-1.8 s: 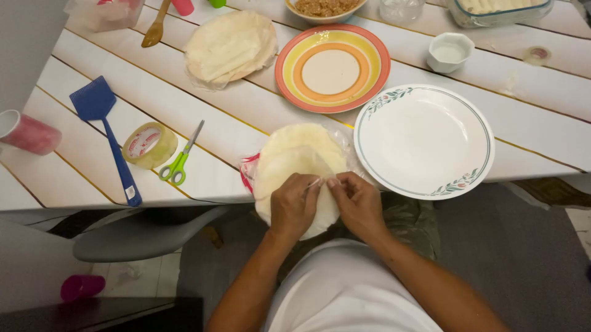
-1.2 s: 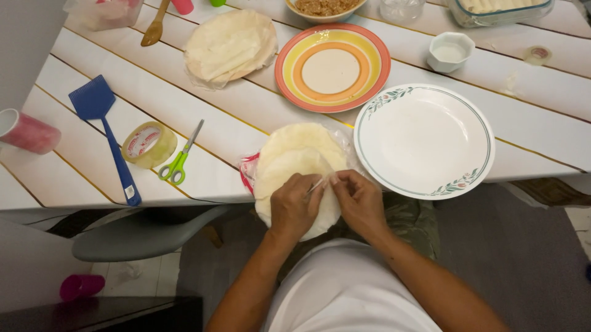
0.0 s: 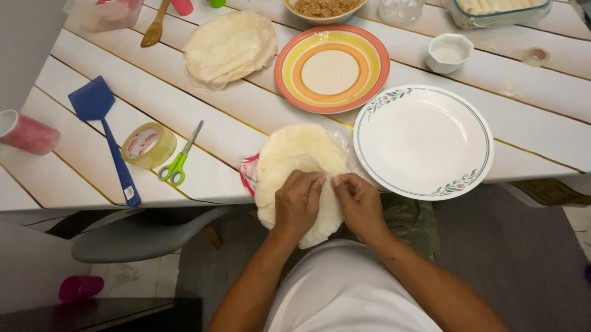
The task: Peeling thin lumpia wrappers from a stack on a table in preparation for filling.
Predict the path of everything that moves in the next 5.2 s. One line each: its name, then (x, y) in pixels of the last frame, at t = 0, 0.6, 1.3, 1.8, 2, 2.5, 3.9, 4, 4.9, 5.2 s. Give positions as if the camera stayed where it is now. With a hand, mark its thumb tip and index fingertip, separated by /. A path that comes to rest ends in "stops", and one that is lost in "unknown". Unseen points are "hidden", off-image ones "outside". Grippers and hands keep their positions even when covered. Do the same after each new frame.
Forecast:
thin round lumpia wrapper: (301, 196) (301, 196) (302, 196) (303, 197) (302, 196) (303, 197) (308, 187) (310, 187) (302, 185) (306, 188)
left hand: (323, 176)/(324, 177) (325, 186)/(320, 179) (319, 185)/(320, 183) (315, 185)/(316, 180) (315, 188)/(318, 183) (316, 186)/(316, 183) (317, 184)/(307, 175) (318, 184)/(310, 179) (299, 175)/(298, 178) (313, 186)/(310, 185)
right hand: (336, 180)/(330, 184) (334, 179)/(329, 177) (332, 179)/(330, 177) (335, 179)/(331, 177) (329, 182)/(328, 173) (335, 178)/(331, 181) (336, 177)/(338, 179) (335, 177)/(338, 180) (323, 193)/(333, 186) (320, 187)/(329, 174)

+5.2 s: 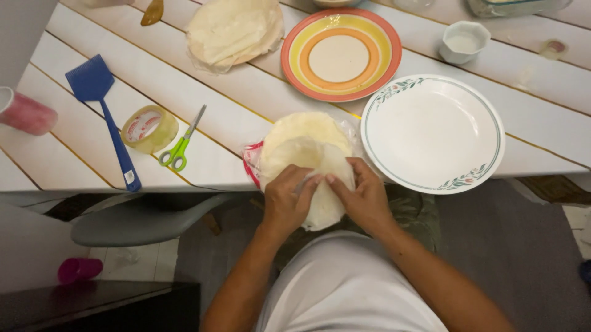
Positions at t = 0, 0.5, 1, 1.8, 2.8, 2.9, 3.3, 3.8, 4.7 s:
thin round lumpia wrapper: (312, 178) (320, 179) (322, 191) (323, 195) (324, 194) (323, 194) (320, 190) (319, 189) (318, 172)
left hand: (320, 175)/(317, 175) (329, 172)/(320, 174) (316, 170)/(316, 173) (314, 175)/(311, 180) (309, 171)/(306, 180) (308, 170)/(306, 179) (295, 171)/(294, 179) (312, 167)/(306, 177) (302, 149)/(295, 158)
right hand: (327, 177)/(335, 164) (334, 169)/(334, 174) (340, 169)/(337, 170) (341, 167)/(339, 169) (344, 169)/(343, 172) (346, 168)/(342, 171) (349, 167)/(347, 170) (327, 168)/(330, 168) (342, 164)/(345, 166)

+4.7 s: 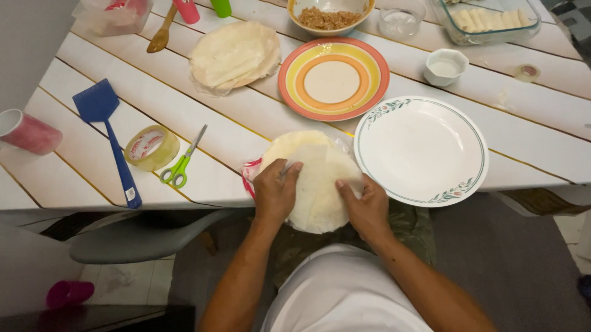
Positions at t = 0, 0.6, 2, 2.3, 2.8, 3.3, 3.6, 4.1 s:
thin round lumpia wrapper: (314, 187) (310, 185) (305, 184) (298, 182) (282, 175) (269, 173) (267, 171) (262, 172)
left hand: (298, 165)/(292, 173) (274, 163)/(272, 172) (292, 161)/(288, 168) (287, 159)/(288, 164) (253, 154)/(255, 155) (236, 154)/(240, 156) (229, 155)/(231, 157) (222, 155)/(226, 157)
right hand: (337, 179)/(339, 181) (340, 176)/(344, 178) (321, 186)/(333, 180) (315, 166)/(323, 167) (329, 165)/(332, 172) (340, 164)/(339, 172) (341, 164)/(340, 172) (343, 164)/(343, 175)

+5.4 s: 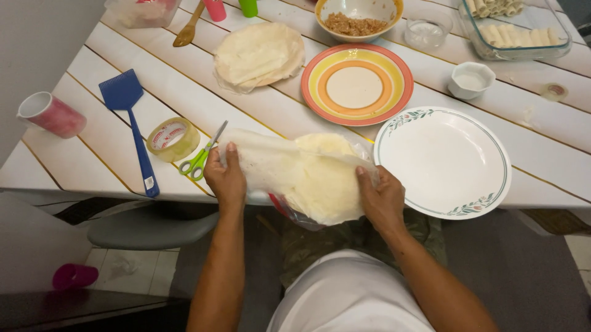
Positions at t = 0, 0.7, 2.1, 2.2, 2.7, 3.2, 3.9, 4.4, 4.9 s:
thin round lumpia wrapper: (266, 164) (257, 143) (259, 158) (294, 159) (347, 184) (333, 183) (325, 184) stops
thin round lumpia wrapper: (331, 187) (329, 182) (313, 144) stops
left hand: (230, 147)/(232, 151) (221, 121)/(225, 127) (260, 128)/(260, 134) (296, 149)/(299, 151) (335, 188)/(323, 162) (314, 167)/(310, 161) (289, 162)/(289, 158) (286, 164)/(287, 164) (291, 171)/(286, 160)
right hand: (364, 170)/(363, 182) (364, 170)/(364, 183) (339, 169)/(340, 154) (355, 156)/(319, 157) (396, 153)/(347, 146) (389, 155)/(333, 151) (342, 174)/(334, 169) (345, 175)/(335, 174) (343, 178)/(334, 177)

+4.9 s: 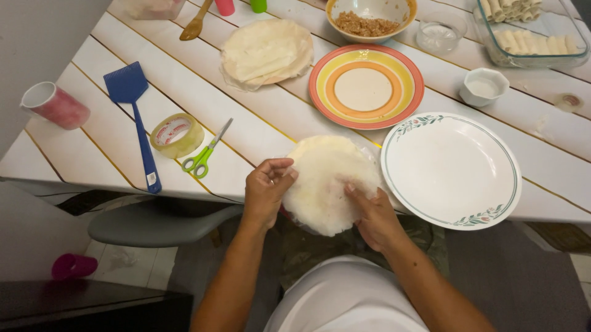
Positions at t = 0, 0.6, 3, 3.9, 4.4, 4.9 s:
thin round lumpia wrapper: (331, 190) (331, 194) hidden (394, 146) (343, 33) (287, 16)
left hand: (295, 173)/(290, 161) (297, 173)/(292, 160) (279, 83)/(281, 66) (264, 76)/(272, 71) (262, 77)/(269, 69) (266, 81)/(271, 73)

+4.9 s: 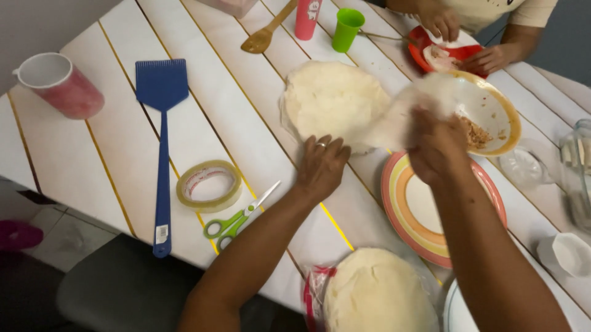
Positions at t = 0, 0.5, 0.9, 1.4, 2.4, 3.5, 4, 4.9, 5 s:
thin round lumpia wrapper: (411, 115) (337, 102) (338, 103) (338, 104) (338, 106) (343, 108) (342, 107) (355, 113) (355, 113)
left hand: (340, 157)/(349, 151) (342, 150)/(347, 148) (341, 152)/(344, 151) (346, 156)/(347, 150) (316, 128)/(319, 135) (313, 135)/(320, 131) (297, 139)/(306, 126) (324, 151)/(329, 131) (353, 157)/(362, 131)
right hand: (418, 108)/(426, 115) (342, 120)/(349, 110) (352, 121)/(368, 105) (342, 122)/(341, 116) (356, 134)/(363, 121) (375, 144)/(365, 133) (376, 147)/(365, 139) (460, 240)/(452, 225) (478, 268)/(478, 252)

